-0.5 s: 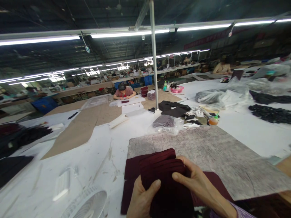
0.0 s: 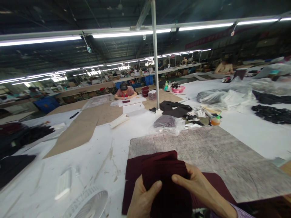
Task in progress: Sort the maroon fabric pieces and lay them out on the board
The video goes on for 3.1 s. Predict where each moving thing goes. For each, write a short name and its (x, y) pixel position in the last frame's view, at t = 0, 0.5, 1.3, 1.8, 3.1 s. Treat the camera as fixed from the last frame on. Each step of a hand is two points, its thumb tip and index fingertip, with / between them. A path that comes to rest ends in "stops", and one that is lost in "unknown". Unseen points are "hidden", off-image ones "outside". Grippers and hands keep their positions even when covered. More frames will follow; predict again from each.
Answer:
left hand: (162, 179)/(160, 164) (163, 179)/(161, 164) (161, 181)/(161, 166) (160, 175)/(156, 159) (163, 182)/(160, 162)

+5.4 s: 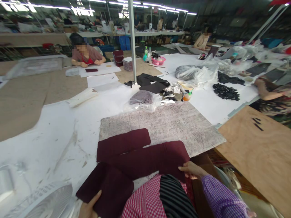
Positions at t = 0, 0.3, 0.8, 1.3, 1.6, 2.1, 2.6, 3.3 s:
stack of maroon fabric pieces: (106, 189) (110, 191) (110, 193) (110, 192) stops
single maroon fabric piece: (177, 157) (167, 149) (141, 135) (140, 137) (141, 136) stops
right hand: (178, 165)/(185, 170) (168, 143)/(170, 148) (145, 138)/(142, 136) (150, 140)/(145, 139) (147, 132)/(146, 130) (141, 128)/(142, 127) (139, 132)/(141, 132) (140, 132)/(142, 131)

